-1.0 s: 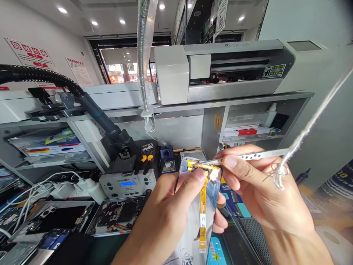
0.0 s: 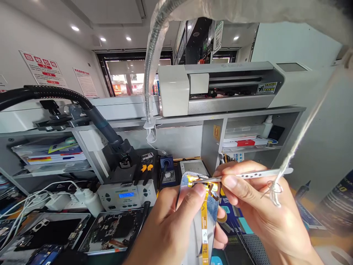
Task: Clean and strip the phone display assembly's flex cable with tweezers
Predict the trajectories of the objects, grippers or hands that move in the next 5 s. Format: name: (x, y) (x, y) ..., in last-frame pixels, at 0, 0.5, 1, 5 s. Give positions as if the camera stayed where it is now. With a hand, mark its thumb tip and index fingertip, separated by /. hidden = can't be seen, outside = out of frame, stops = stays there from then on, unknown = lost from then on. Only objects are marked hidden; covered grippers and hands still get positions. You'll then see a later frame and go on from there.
silver perforated tweezers: (244, 176) (239, 170) (244, 173) hidden
right hand: (226, 178)/(225, 178) (223, 167)/(220, 173) (226, 173)/(222, 172) unknown

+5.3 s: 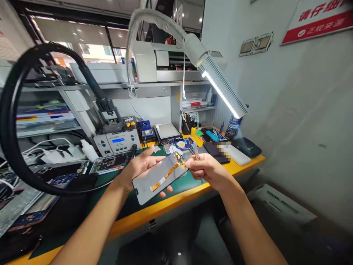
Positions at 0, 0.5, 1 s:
phone display assembly with orange flex cable: (160, 178) (157, 157) (157, 151)
silver perforated tweezers: (197, 156) (191, 167) (205, 195)
left hand: (159, 149)/(175, 162) (162, 152)/(169, 147) (163, 144)/(168, 145)
right hand: (184, 161)/(183, 164) (176, 159)/(173, 163) (212, 175)/(202, 186)

